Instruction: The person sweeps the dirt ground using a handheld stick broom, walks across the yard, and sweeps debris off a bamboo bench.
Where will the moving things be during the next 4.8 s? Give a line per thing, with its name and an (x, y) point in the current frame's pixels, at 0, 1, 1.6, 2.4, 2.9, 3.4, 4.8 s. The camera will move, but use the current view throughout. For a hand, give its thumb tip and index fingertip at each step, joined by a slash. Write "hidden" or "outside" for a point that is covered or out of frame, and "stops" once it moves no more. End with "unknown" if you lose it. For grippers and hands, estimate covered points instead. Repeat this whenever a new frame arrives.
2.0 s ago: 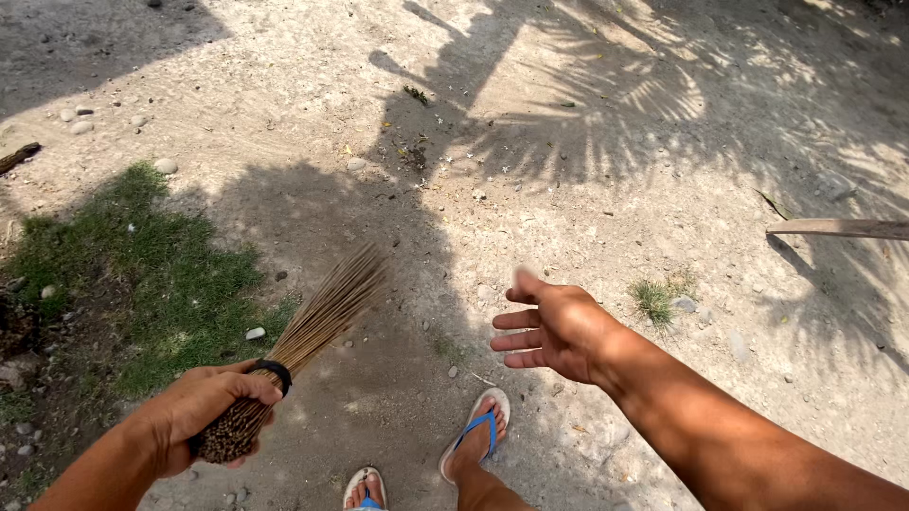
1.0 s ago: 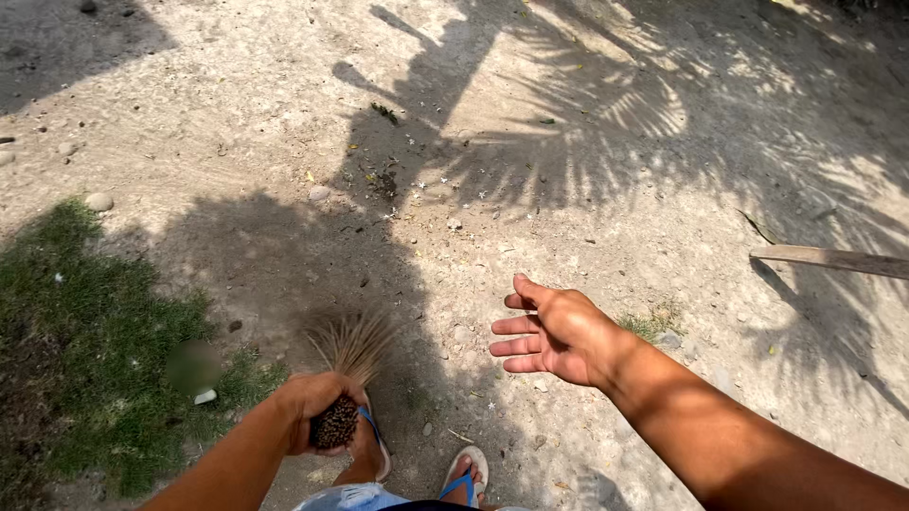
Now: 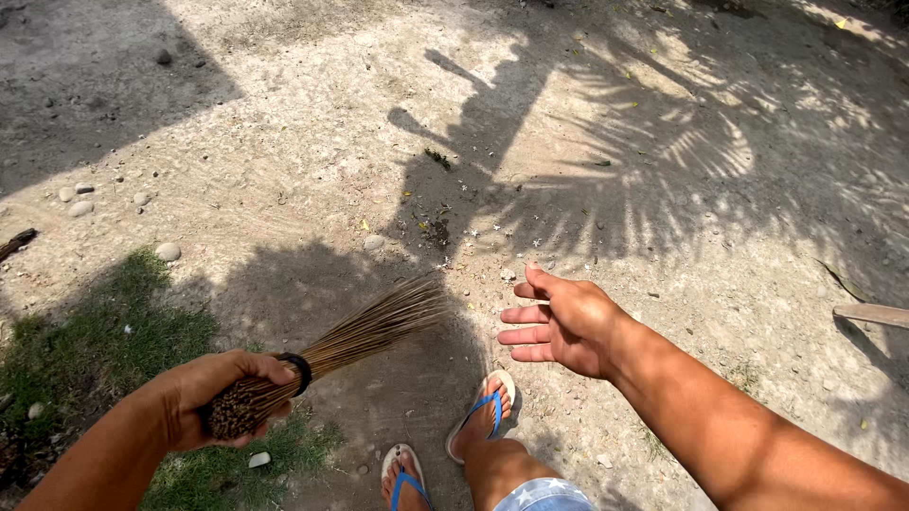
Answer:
stick broom with black band: (324, 358) (347, 271) (268, 187) (283, 158) (355, 128) (409, 133) (294, 76)
left hand: (290, 374)/(294, 378) (368, 286)/(356, 296) (275, 211)/(268, 224) (310, 174)/(301, 182) (323, 126)/(323, 141) (393, 138)/(387, 150) (304, 86)/(297, 97)
right hand: (534, 268)/(521, 292) (569, 168)/(557, 199) (472, 104)/(466, 140) (466, 72)/(462, 108) (462, 64)/(466, 95) (479, 45)/(482, 77) outside/(368, 10)

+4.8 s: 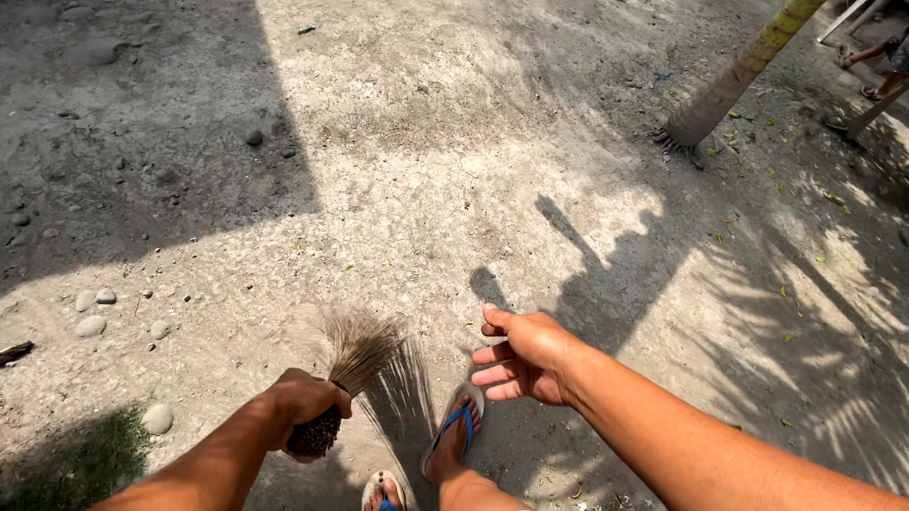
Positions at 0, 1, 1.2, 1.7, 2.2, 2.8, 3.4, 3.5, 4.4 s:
stick broom with black band: (344, 380) (293, 248) (196, 198) (203, 227) (191, 226) (277, 149) (357, 107) (350, 103) (417, 95)
left hand: (351, 410)/(337, 415) (241, 263)/(243, 262) (188, 222)/(179, 215) (140, 234)/(152, 239) (200, 243)/(195, 255) (289, 168)/(278, 176) (341, 114)/(332, 130) (353, 118)/(338, 125) (430, 110)/(420, 112)
right hand: (488, 308)/(481, 335) (431, 151)/(430, 185) (382, 133)/(386, 169) (303, 96)/(318, 134) (324, 103)/(344, 140) (473, 134)/(470, 169) (558, 108)/(547, 143) (566, 110)/(552, 144) (576, 86)/(562, 122)

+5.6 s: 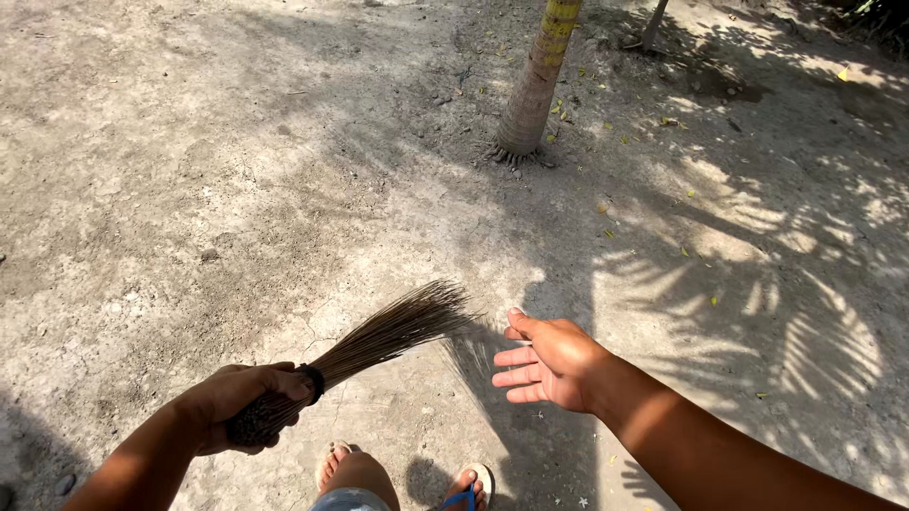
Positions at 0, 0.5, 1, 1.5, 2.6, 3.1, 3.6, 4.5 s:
stick broom with black band: (341, 362) (371, 328) (274, 234) (352, 209) (401, 147) (371, 102) (443, 115) (559, 71)
left hand: (299, 391)/(301, 390) (373, 353)/(358, 354) (286, 250)/(273, 257) (321, 212)/(321, 224) (416, 156)/(403, 162) (351, 104)/(344, 120) (420, 109)/(422, 118) (554, 72)/(546, 83)
right hand: (517, 313)/(510, 337) (495, 262)/(494, 291) (461, 218)/(461, 249) (490, 189)/(486, 221) (579, 128)/(570, 163) (531, 55)/(526, 92) (561, 68)/(551, 106) (674, 77)/(657, 108)

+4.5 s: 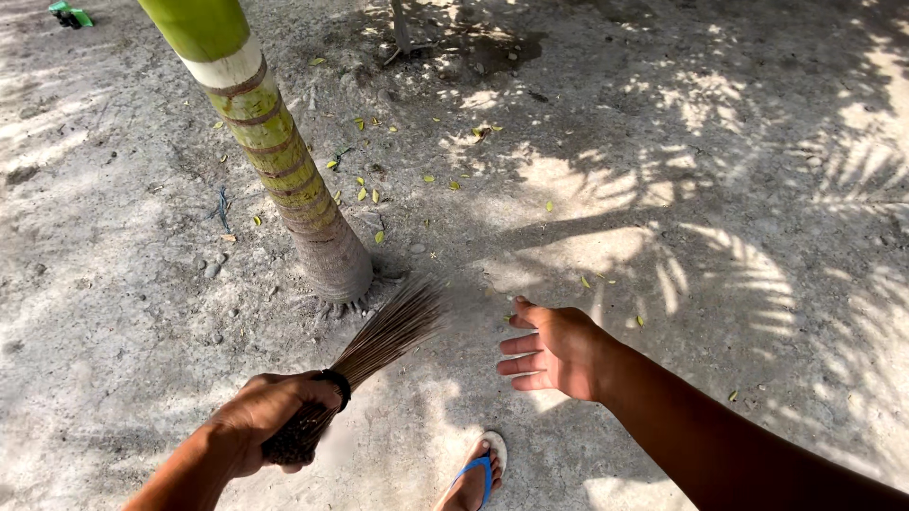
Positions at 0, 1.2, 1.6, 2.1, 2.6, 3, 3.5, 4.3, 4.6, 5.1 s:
stick broom with black band: (348, 370) (442, 240) (391, 214) (381, 174) (390, 151) (403, 142) (342, 139) (315, 126) (291, 70) (287, 70)
left hand: (341, 393)/(340, 403) (430, 257)/(428, 252) (398, 224)/(386, 228) (402, 183)/(392, 191) (397, 164)/(391, 182) (396, 152)/(385, 164) (356, 128)/(345, 139) (330, 115)/(321, 128) (298, 78)/(289, 91) (290, 71)/(278, 83)
right hand: (521, 302)/(516, 324) (588, 251)/(572, 277) (518, 162)/(508, 200) (503, 109)/(497, 144) (538, 56)/(533, 95) (509, 24)/(509, 65) (505, 16)/(505, 58) (485, 21)/(491, 60) outside/(445, 18) outside/(476, 34)

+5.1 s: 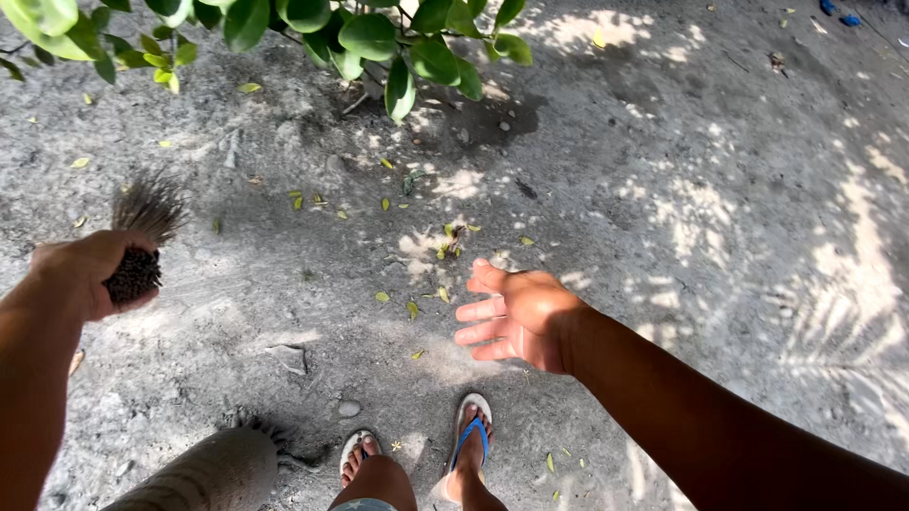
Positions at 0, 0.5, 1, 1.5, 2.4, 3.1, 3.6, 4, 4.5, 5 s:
stick broom with black band: (141, 238) (328, 252) (411, 358) (377, 391) (569, 362) (527, 262) (539, 238) (702, 252) (670, 264) (797, 393)
left hand: (146, 244)/(121, 259) (276, 276)/(285, 276) (426, 379)/(404, 373) (436, 401)/(416, 404) (578, 371)/(549, 374) (535, 262)/(519, 275) (543, 249)/(524, 261) (691, 253)/(667, 257) (684, 257)/(674, 264) (810, 410)/(786, 411)
right hand: (481, 264)/(473, 289) (511, 278)/(498, 305) (540, 304)/(520, 330) (620, 332)/(590, 350) (774, 352)/(725, 368) (765, 253)/(714, 270) (798, 216)/(755, 237) (835, 244)/(791, 263) (783, 316)/(733, 328) (893, 496)/(817, 489)

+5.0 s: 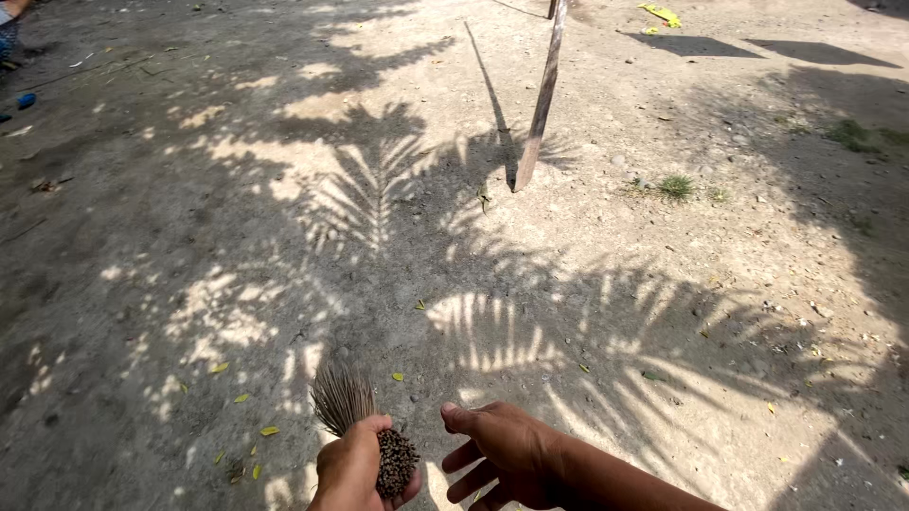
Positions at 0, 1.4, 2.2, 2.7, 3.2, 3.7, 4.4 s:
stick broom with black band: (366, 431) outside outside outside outside outside outside
left hand: (383, 422)/(387, 439) (556, 450)/(542, 446) outside outside outside outside outside
right hand: (451, 406)/(459, 434) outside outside outside outside outside outside

